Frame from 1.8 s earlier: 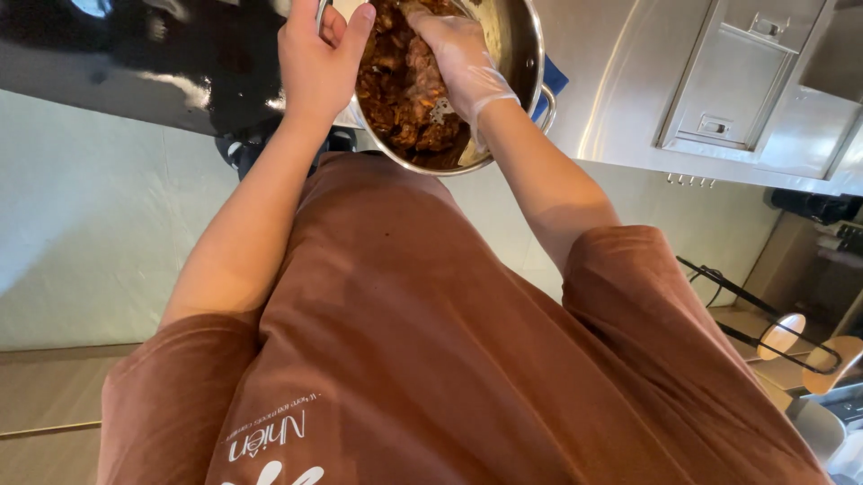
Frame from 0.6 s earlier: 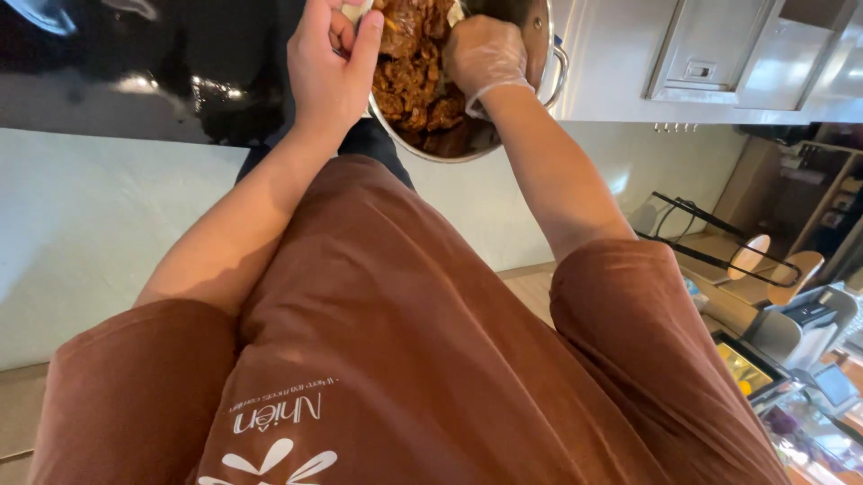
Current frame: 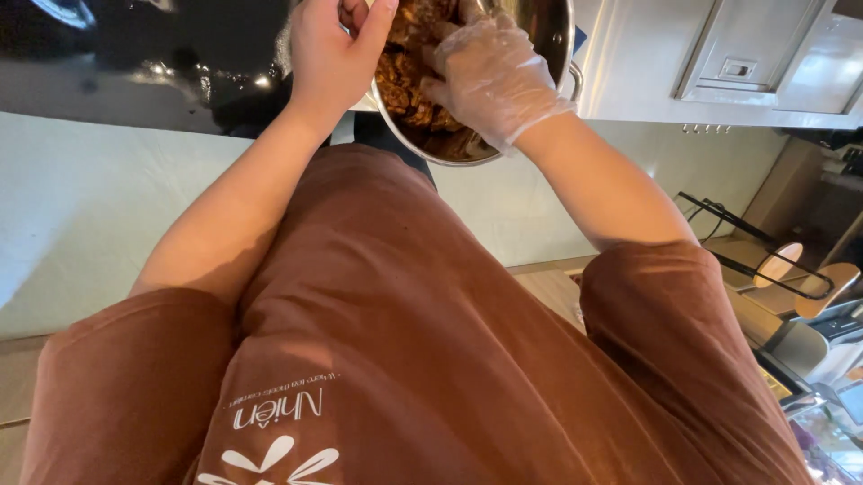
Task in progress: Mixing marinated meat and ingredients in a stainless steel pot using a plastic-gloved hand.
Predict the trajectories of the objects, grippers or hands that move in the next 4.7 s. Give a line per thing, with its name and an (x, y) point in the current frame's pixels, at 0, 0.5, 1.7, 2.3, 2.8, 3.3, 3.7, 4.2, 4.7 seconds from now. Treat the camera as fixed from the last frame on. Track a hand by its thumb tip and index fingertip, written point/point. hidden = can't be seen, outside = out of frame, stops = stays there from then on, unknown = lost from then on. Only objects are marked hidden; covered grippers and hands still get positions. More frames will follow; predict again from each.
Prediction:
brown marinated meat: (415, 74) (433, 27) (460, 36) (453, 30) (448, 27) (442, 43) (437, 46) (433, 61) (439, 62)
left hand: outside/(362, 24) outside/(364, 21) outside/(372, 16) outside outside outside/(368, 15) outside/(369, 19) outside/(367, 26) outside/(365, 25)
right hand: (425, 89)/(451, 63) (422, 91)/(378, 60) (452, 116)/(419, 65) (413, 108)/(430, 88) (408, 105)/(441, 98) (412, 88)/(458, 97) (435, 140)/(442, 76) (459, 107)/(497, 20) (458, 87)/(494, 56)

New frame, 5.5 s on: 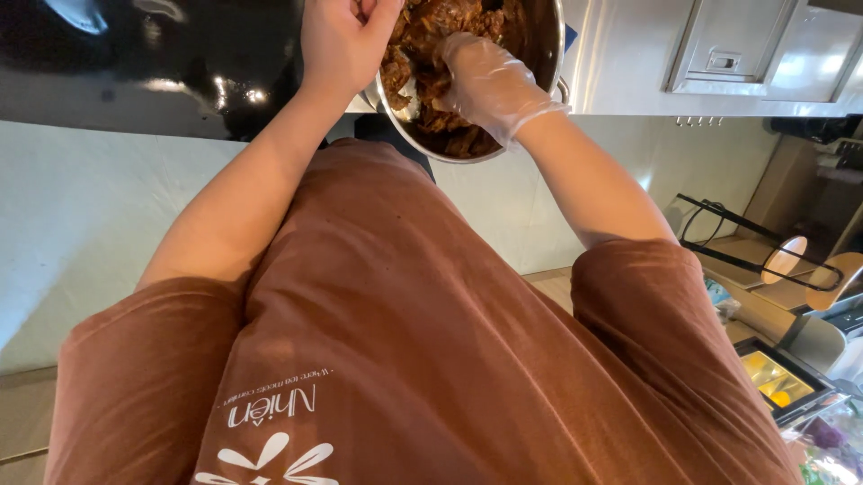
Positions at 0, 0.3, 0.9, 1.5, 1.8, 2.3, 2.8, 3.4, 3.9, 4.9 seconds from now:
brown marinated meat: (431, 54) (441, 38) (453, 38) (456, 43) (456, 40) (460, 39) (441, 46) (456, 33) (453, 31) (446, 43)
left hand: outside/(364, 26) outside/(369, 23) outside/(366, 23) outside/(371, 23) outside/(376, 16) outside/(380, 9) outside/(379, 6) outside stops
right hand: (444, 106)/(445, 61) (445, 125)/(414, 70) (385, 90)/(408, 71) (389, 89)/(378, 55) (385, 86)/(374, 50) (403, 75)/(397, 60) (448, 103)/(452, 41) (408, 88)/(405, 74) (413, 105)/(396, 83) (432, 96)/(420, 62)

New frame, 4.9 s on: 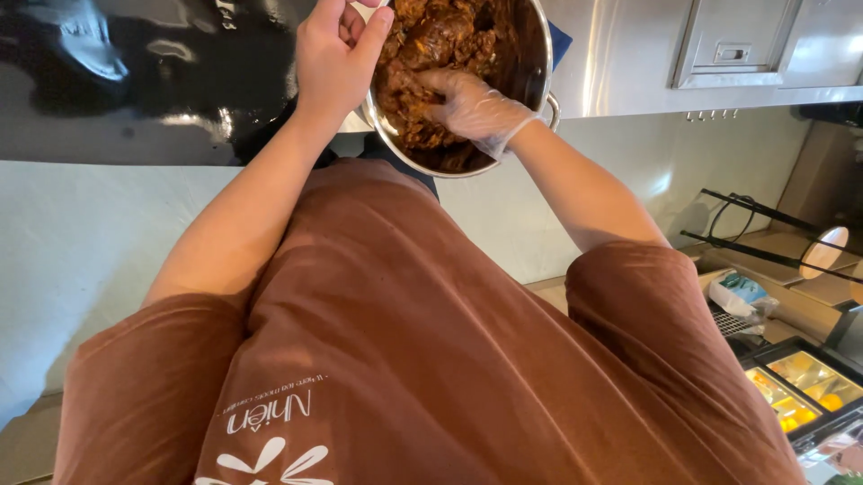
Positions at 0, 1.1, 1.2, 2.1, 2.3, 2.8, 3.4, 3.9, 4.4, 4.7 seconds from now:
stainless steel pot: (460, 78) (456, 70) (454, 63) (450, 72) (450, 78) (461, 74) (470, 54) (468, 66) stops
brown marinated meat: (431, 59) (438, 43) (441, 44) (439, 42) (438, 50) (445, 49) (451, 36) (449, 42) (449, 48) (447, 51)
right hand: (422, 111)/(409, 79) (388, 91)/(387, 66) (394, 97)/(391, 87) (378, 108)/(401, 107) (381, 110)/(397, 110) (384, 89)/(388, 92) (392, 90)/(410, 91) (392, 93)/(412, 91) (387, 96)/(395, 85) (382, 88)/(392, 85)

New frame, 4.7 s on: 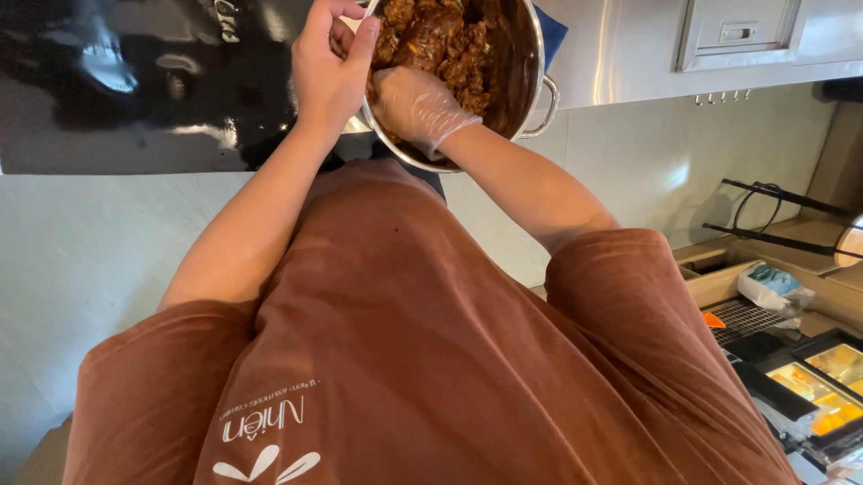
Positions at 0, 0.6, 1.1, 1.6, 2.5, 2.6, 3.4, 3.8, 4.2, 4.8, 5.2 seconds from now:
brown marinated meat: (436, 57) (424, 52) (419, 61) (425, 67) (431, 64) (433, 63) (418, 72) (427, 71) (427, 72) (429, 62) (435, 73)
left hand: (374, 23)/(360, 20) (369, 19)/(350, 39) (368, 19)/(349, 41) (369, 21)/(352, 43) (369, 22)/(350, 48) (369, 22)/(350, 49) (372, 24)/(352, 52) stops
right hand: (372, 98)/(382, 94) (367, 71)/(410, 98) (383, 107)/(388, 93) (377, 129)/(395, 116) (372, 115)/(390, 122) (372, 113)/(388, 122) (388, 133)/(384, 104) (379, 126)/(372, 116) (406, 127)/(415, 113) (409, 114)/(397, 104) (385, 114)/(383, 113)

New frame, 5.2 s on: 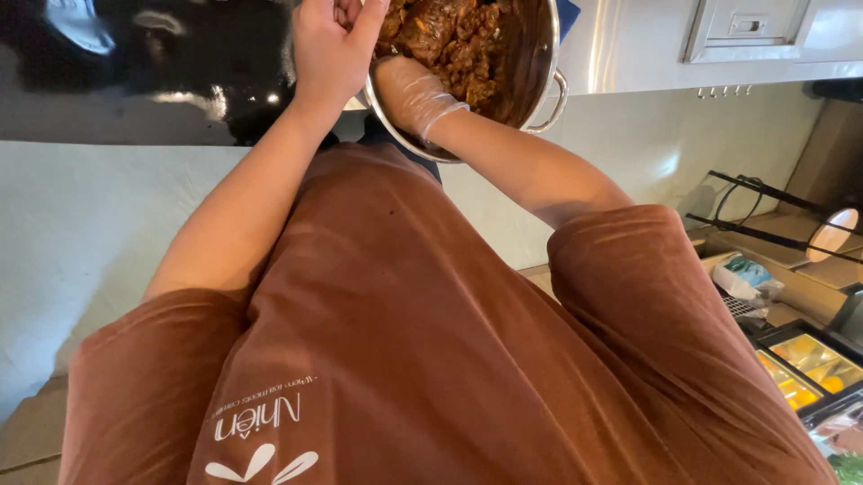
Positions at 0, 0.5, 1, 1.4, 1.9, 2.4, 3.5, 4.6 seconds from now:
stainless steel pot: (462, 65) (465, 57) (453, 48) (449, 53) (453, 48) (448, 47) (452, 55) (447, 54)
brown marinated meat: (445, 46) (450, 30) (452, 22) (457, 19) (421, 74) (435, 61) (429, 68) (407, 73)
left hand: outside/(360, 21) outside outside outside outside outside stops
right hand: (390, 87)/(388, 87) (392, 85)/(396, 85) (376, 28)/(383, 33) (378, 41)/(382, 42) (386, 36)/(391, 31) (371, 18)/(376, 25) outside (381, 14)/outside

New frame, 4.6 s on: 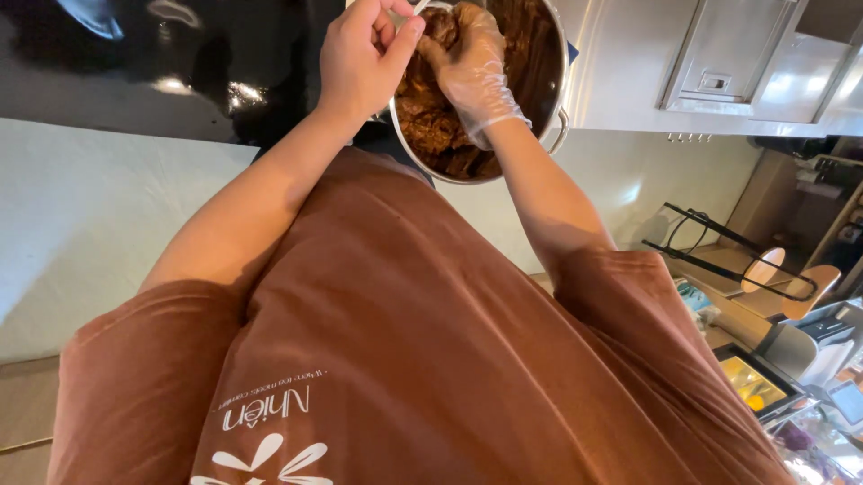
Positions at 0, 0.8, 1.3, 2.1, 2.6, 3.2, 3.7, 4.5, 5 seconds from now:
stainless steel pot: (479, 84) (482, 84) (481, 84) (482, 83) (475, 79) (468, 74) (471, 55) (486, 65) (488, 85)
brown marinated meat: (431, 94) (449, 96) (437, 99) (446, 100) (432, 106) (434, 117) (439, 115) (447, 94) (448, 90)
left hand: (418, 23)/(404, 14) (420, 18)/(389, 42) (419, 20)/(386, 38) (421, 21)/(404, 15) (417, 22)/(400, 13) (418, 22)/(402, 15) (413, 21)/(393, 17) (415, 28)/(394, 28) (410, 26)/(391, 28)
right hand: (415, 36)/(435, 20) (464, 44)/(457, 50) (430, 79)/(464, 34) (436, 78)/(463, 62) (408, 68)/(447, 63) (414, 38)/(431, 40) (426, 45)/(439, 47) (410, 34)/(449, 16) (484, 115)/(502, 106)

